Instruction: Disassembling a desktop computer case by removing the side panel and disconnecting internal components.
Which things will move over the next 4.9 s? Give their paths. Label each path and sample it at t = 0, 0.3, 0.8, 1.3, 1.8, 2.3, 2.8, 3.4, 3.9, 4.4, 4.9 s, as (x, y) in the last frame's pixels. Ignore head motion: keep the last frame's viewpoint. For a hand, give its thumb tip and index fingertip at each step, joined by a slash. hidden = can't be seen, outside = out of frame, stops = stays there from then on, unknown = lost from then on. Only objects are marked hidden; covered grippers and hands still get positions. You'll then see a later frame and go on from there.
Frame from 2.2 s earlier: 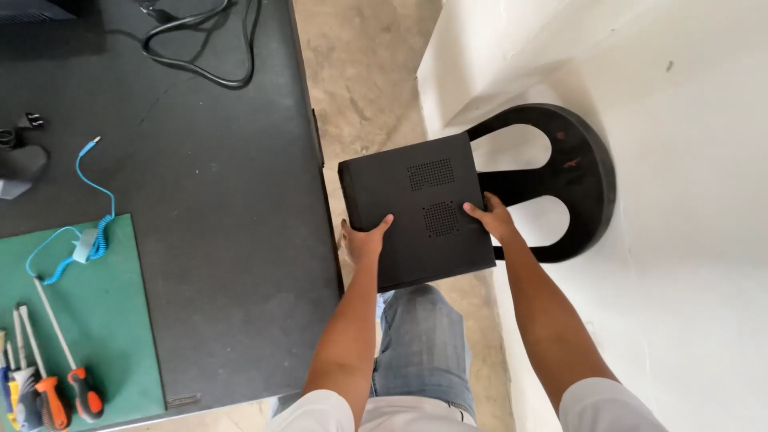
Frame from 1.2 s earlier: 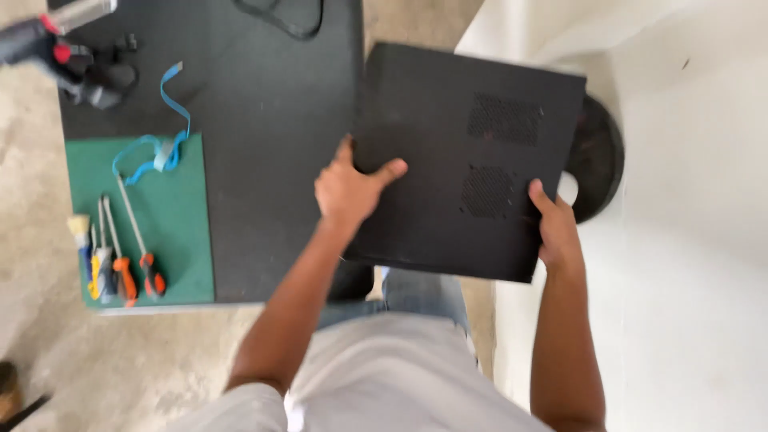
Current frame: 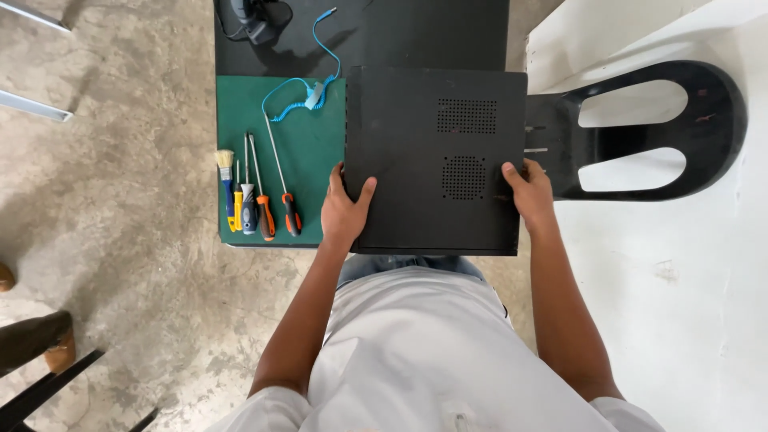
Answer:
gray and blue handled screwdriver: (247, 192) (247, 192) (247, 192) (247, 192) (247, 192) (247, 192) (248, 181) (250, 185) (343, 208) (460, 222) (434, 217)
orange handled screwdriver: (260, 192) (260, 192) (260, 192) (260, 192) (260, 192) (260, 192) (260, 192) (260, 192) (260, 192) (270, 179) (264, 174)
long black and orange screwdriver: (282, 182) (282, 182) (282, 182) (282, 182) (282, 182) (282, 182) (282, 182) (282, 182) (282, 182) (284, 167) (271, 170)
left hand: (376, 176)/(342, 165) (383, 188)/(360, 154) (453, 203)/(448, 176) (319, 228)/(306, 222) (294, 216)/(274, 211) (274, 205)/(258, 201) (286, 199)/(272, 196) (259, 197)/(249, 197) (364, 222)/(358, 209) (309, 191)/(282, 172) (283, 196)/(268, 176)
right hand: (502, 159)/(515, 160) (522, 188)/(521, 180) (523, 242)/(521, 232) (530, 210)/(530, 202) (291, 230)/(290, 216) (311, 244)/(307, 236) (315, 249)/(310, 247) (318, 249)/(312, 247) (353, 260)/(365, 217) (453, 250)/(451, 243) (434, 248)/(433, 239)

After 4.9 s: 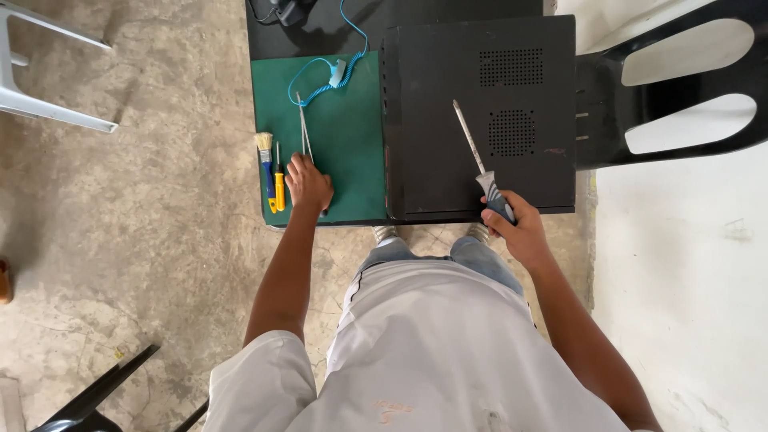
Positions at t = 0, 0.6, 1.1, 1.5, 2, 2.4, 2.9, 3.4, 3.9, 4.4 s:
gray and blue handled screwdriver: (485, 175) (491, 167) (482, 142) (474, 140) (474, 143) (473, 145) (505, 156) (665, 214) (690, 226) (683, 207)
orange handled screwdriver: (304, 156) (299, 175) stops
long black and orange screwdriver: (310, 151) (307, 167) stops
blue coiled anti-static wrist strap: (334, 71) (334, 71) (336, 58) (323, 58) (288, 74) (268, 99) (275, 85) (270, 94) stops
left hand: (323, 178)/(307, 159) (322, 132)/(298, 119) (336, 75)/(325, 67) (324, 80)/(320, 51) (287, 71)/(285, 73) (252, 104)/(253, 106) (272, 87)/(263, 80) (491, 198)/(486, 176) (591, 207)/(596, 182) (589, 194)/(561, 152)
right hand: (485, 212)/(482, 203) (490, 206)/(488, 196) (476, 184)/(478, 175) (471, 182)/(470, 173) (470, 184)/(472, 171) (470, 185)/(474, 172) (493, 193)/(495, 182) (656, 242)/(651, 235) (687, 235)/(674, 229) (679, 221)/(672, 203)

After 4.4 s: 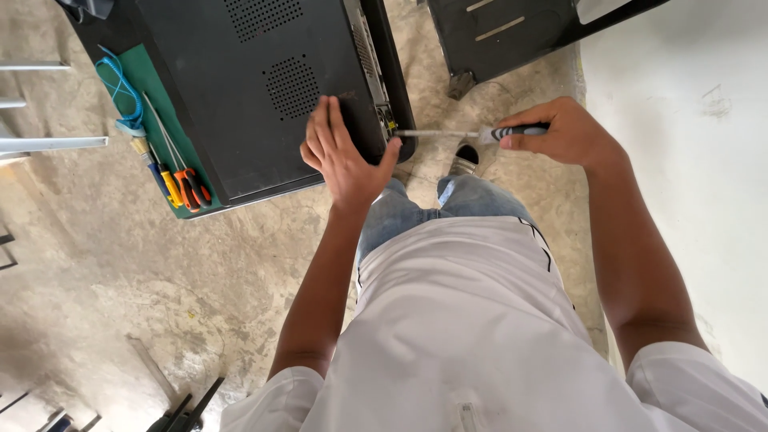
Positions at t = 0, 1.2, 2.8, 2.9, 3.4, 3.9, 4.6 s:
black desktop computer case: (266, 86) (273, 101) (267, 81) stops
black vented side panel: (262, 82) (265, 100) (320, 58) (336, 58) (323, 29) outside outside
gray and blue handled screwdriver: (484, 134) (489, 110) (177, 174) (200, 171) (233, 165) hidden hidden
left hand: (398, 136)/(337, 101) (377, 142)/(350, 91) (174, 186)/(175, 186) (190, 172)/(190, 173) (227, 170)/(217, 166) (157, 140)/(133, 128) outside
right hand: (503, 146)/(502, 122) (507, 120)/(502, 103) (315, 97)/(339, 104) (321, 96)/(367, 84) (303, 69)/(305, 28) outside outside

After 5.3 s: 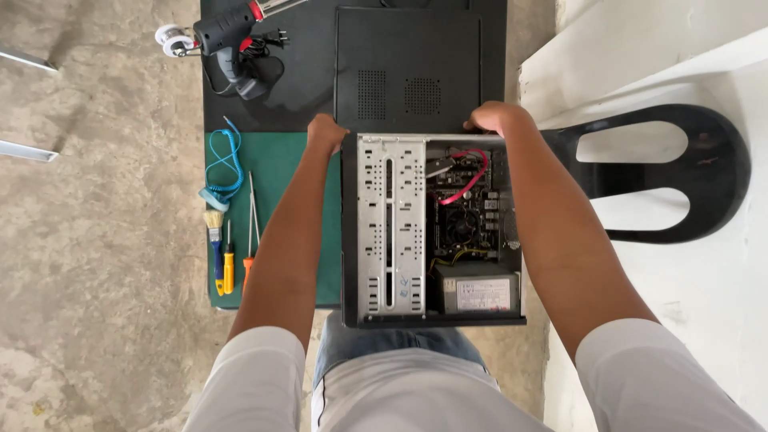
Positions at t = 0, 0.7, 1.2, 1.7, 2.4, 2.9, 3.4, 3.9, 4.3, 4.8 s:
black vented side panel: (410, 72) (398, 57) (386, 67) (421, 56) (427, 84) stops
gray and blue handled screwdriver: hidden (267, 194) (267, 194) (267, 194) (267, 194) (272, 274) (275, 270) (284, 276) stops
left hand: (351, 136)/(338, 133) (322, 96)/(313, 84) (301, 99)/(313, 80) (352, 106)/(343, 100) (278, 202)/(270, 198) (298, 284)/(273, 269) (297, 278)/(266, 258) (342, 273)/(358, 264) (369, 281)/(355, 263) (376, 274)/(343, 255)
right hand: (467, 123)/(483, 120) (476, 26)/(472, 38) (450, 7)/(468, 9) outside (518, 62)/(513, 47) (571, 277)/(573, 272) (518, 292)/(511, 287) (516, 283)/(513, 280) (526, 275)/(520, 275) (533, 252)/(543, 242)

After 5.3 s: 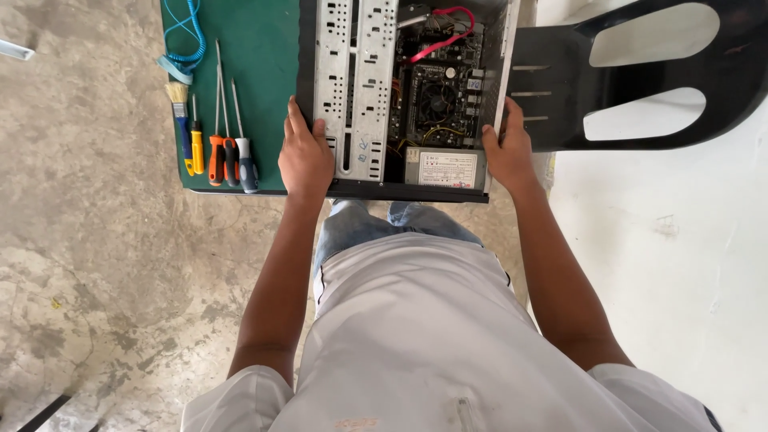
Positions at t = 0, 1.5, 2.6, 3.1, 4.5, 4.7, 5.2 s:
black desktop computer case: (403, 90) (414, 102) (409, 102) (407, 102) stops
left hand: (320, 119)/(291, 100) (364, 8)/outside (322, 119)/(296, 92) (324, 121)/(297, 94) (319, 92)/(300, 81) stops
right hand: (490, 127)/(503, 101) (432, 191)/(454, 195) (490, 183)/(490, 158) (483, 177)/(483, 161) (479, 156)/(489, 144) (497, 124)/(512, 110) (408, 138)/(405, 134)

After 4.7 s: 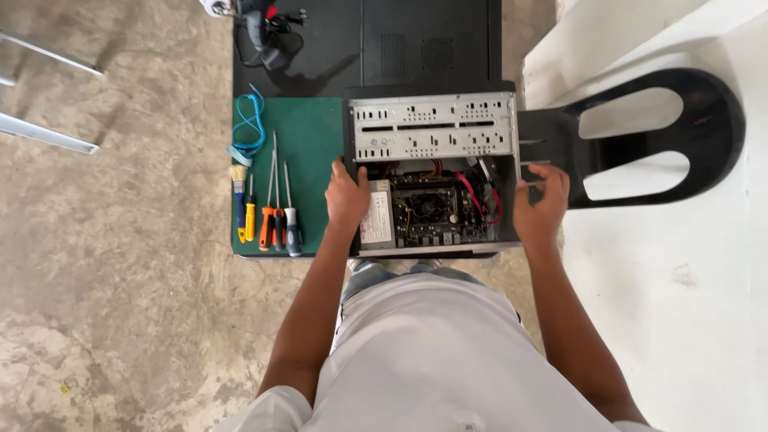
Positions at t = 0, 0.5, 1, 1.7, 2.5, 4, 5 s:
left hand: (363, 170)/(343, 161) (363, 171)/(344, 161) (365, 173)/(344, 162) (391, 184)/(341, 161) stops
right hand: (518, 185)/(529, 173) (439, 201)/(437, 198) (443, 185)/(443, 191) (429, 180)/(437, 168) (426, 176)/(432, 165) (433, 179)/(435, 179) (433, 179)/(440, 184)

